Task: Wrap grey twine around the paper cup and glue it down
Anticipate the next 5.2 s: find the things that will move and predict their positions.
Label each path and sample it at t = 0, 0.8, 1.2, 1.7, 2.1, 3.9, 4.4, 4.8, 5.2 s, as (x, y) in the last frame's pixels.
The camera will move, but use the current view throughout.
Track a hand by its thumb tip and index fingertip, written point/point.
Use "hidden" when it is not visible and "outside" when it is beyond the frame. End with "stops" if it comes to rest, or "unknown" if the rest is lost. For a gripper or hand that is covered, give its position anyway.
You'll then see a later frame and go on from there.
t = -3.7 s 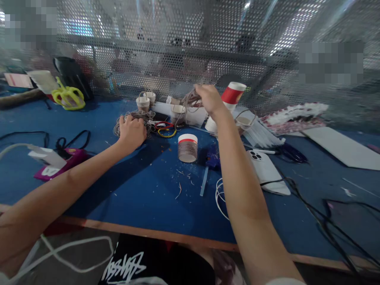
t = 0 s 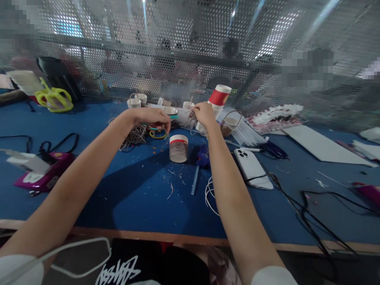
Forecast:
length of grey twine: (190, 120) (184, 121) (189, 119) (187, 120) (186, 121) (173, 116) (205, 123) (196, 124) (167, 114)
left hand: (175, 114)/(167, 120) (170, 98)/(167, 80) (155, 74)/(170, 82) (166, 94)/(174, 100) (166, 102)/(167, 113) (160, 92)/(163, 99) (118, 78)/(127, 82) (151, 97)/(156, 104) (168, 98)/(170, 106)
right hand: (192, 109)/(190, 114) (182, 112)/(181, 117) (187, 110)/(184, 116) (187, 112)/(185, 118) (185, 115)/(184, 119) unknown

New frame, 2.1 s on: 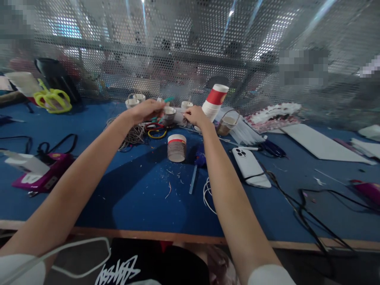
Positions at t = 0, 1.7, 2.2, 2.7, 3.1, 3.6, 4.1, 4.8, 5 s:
length of grey twine: (184, 120) (171, 116) (203, 122) (194, 124) (165, 114) (179, 114) (187, 123) (173, 114) (172, 114)
left hand: (164, 101)/(165, 112) (158, 92)/(160, 99) (115, 78)/(125, 82) (149, 97)/(154, 103) (165, 97)/(168, 105) (154, 95)/(156, 99) (164, 104)/(164, 103) (173, 109)/(176, 106) (171, 109)/(173, 104)

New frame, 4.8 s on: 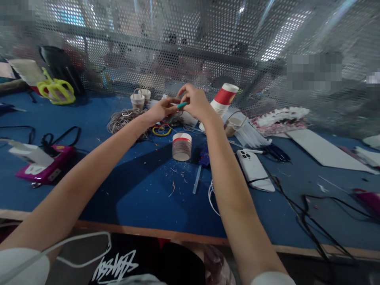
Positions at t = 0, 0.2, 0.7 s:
length of grey twine: (180, 112) (179, 112) (200, 116)
left hand: (180, 107)/(184, 104) (178, 107)/(181, 102) (165, 96)/(164, 100)
right hand: (180, 107)/(176, 97) (184, 105)/(178, 94) (206, 111)/(206, 110)

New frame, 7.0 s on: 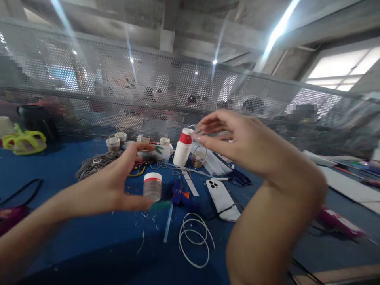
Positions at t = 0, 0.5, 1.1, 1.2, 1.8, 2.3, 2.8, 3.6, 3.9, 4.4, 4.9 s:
twine-wrapped paper cup: (153, 187) (153, 187) (145, 187) (143, 188) (145, 191) (142, 191) stops
blue hot glue gun: (179, 195) (179, 195) (179, 195) (179, 195) (172, 196) (181, 184) (175, 194) stops
left hand: (152, 186)/(149, 148) (149, 200)/(144, 167) (150, 201)/(146, 173) (150, 201)/(145, 174) (145, 201)/(144, 171) (145, 198)/(144, 169) (146, 200)/(146, 173) stops
right hand: (194, 139)/(199, 130) (182, 184)/(186, 175) (182, 199)/(186, 184) (183, 202)/(186, 189) (180, 205)/(177, 195) (172, 186)/(175, 192) (166, 197)/(173, 208) (165, 198)/(172, 208) (163, 198)/(171, 207) (162, 199)/(168, 201) (162, 199)/(168, 202)

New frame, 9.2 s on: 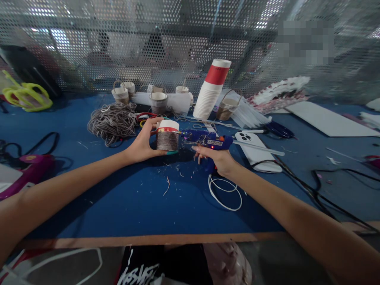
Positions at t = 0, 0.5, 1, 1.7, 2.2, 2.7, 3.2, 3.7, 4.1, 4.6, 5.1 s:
twine-wrapped paper cup: (168, 136) (160, 130) (136, 116) (135, 115) (137, 116) (141, 116) (149, 121) (150, 121) (150, 121) (157, 128) (166, 145)
blue hot glue gun: (209, 141) (206, 141) (204, 150) stops
length of grey twine: (189, 121) (189, 121) (189, 121) (170, 122) (162, 122) (177, 120) (181, 128) (178, 131) (181, 131) (180, 130) (187, 126)
left hand: (169, 153)/(163, 122) (167, 143)/(156, 114) (149, 126)/(126, 106) (145, 120)/(120, 110) (146, 119)/(122, 110) (151, 121)/(128, 109) (157, 128)/(139, 111) (158, 129)/(139, 111) (158, 130)/(139, 112) (164, 141)/(150, 112) (170, 157)/(167, 124)
right hand: (192, 147)/(199, 155) (195, 146)/(203, 152) (203, 163)/(217, 139) (155, 128)/(150, 118) (157, 129)/(156, 125) (175, 109)/(181, 119) (179, 123)/(186, 133) (162, 154)/(179, 152) (170, 150)/(169, 155) (181, 119)/(185, 132) (184, 120)/(192, 130)

